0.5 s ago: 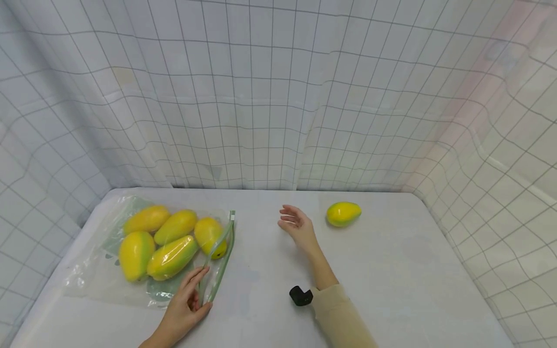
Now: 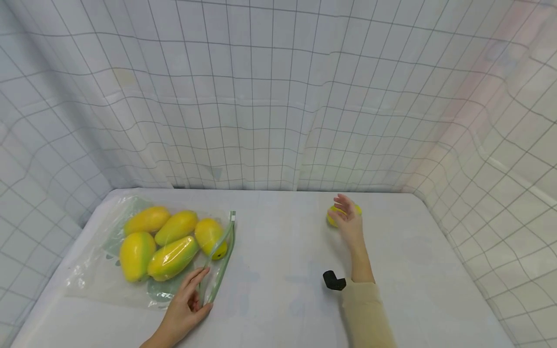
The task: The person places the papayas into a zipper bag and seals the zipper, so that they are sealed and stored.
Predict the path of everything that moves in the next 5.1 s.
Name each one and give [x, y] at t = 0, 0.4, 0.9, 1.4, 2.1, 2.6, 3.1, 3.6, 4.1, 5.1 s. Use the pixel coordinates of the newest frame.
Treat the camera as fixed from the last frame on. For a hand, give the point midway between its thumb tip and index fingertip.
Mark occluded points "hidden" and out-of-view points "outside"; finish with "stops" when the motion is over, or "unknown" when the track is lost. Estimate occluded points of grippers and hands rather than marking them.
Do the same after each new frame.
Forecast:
yellow-green papaya: [343, 214] [343, 214] [343, 214] [344, 214] [341, 217] [339, 217] [318, 218] [276, 236] [252, 245] [231, 248]
right hand: [324, 203] [345, 202] [346, 205] [344, 211] [342, 217] [341, 219] [322, 223] [282, 238] [258, 244] [235, 246]

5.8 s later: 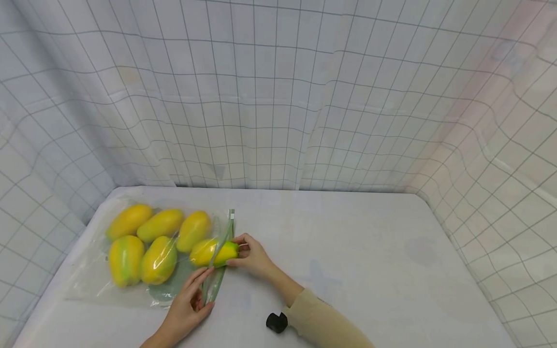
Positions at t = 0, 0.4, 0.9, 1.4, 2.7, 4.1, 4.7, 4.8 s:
yellow-green papaya: [214, 253] [199, 257] [191, 260] [190, 259] [196, 257] stops
left hand: [205, 287] [205, 287] [205, 287] [205, 287] [205, 287] [203, 266] [204, 214] [205, 211]
right hand: [220, 251] [212, 256] [209, 256] [206, 252] [222, 221] stops

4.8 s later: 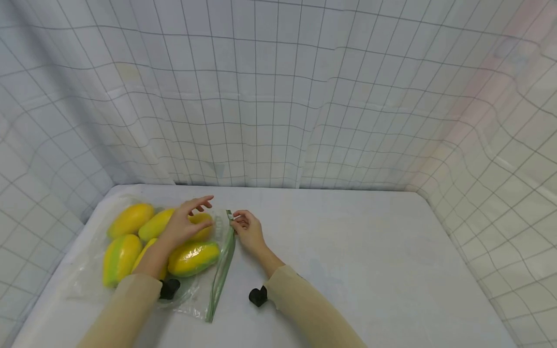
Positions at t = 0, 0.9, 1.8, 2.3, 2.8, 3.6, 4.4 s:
left hand: [205, 209] [217, 211] [219, 209] [212, 203] [210, 202] [205, 198] [204, 195]
right hand: [223, 219] [223, 219] [222, 217] [220, 227] [218, 242] [215, 263] [213, 293]

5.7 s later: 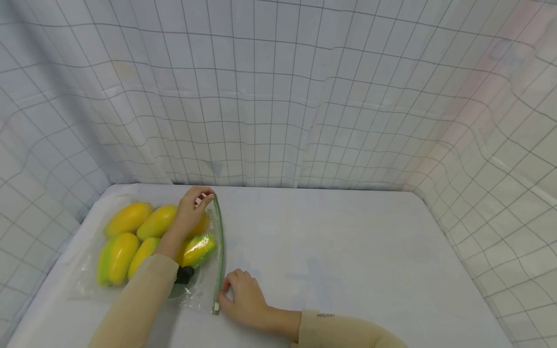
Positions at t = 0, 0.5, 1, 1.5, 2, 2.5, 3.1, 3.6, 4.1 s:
yellow-green papaya: [196, 251] [196, 251] [196, 251] [196, 251] [196, 251] [201, 253] [233, 255] [273, 256] [302, 260]
clear zipper bag of papayas: [151, 248] [153, 248] [152, 245] [152, 241] [153, 244] [162, 249] [196, 252] [238, 254] [269, 257]
left hand: [204, 194] [175, 202] [112, 220] [88, 228] [90, 235] [97, 240] [128, 246] [168, 251] [198, 255]
right hand: [212, 292] [219, 252] [212, 241] [213, 237] [214, 237] [222, 241] [253, 242] [289, 243] [316, 246]

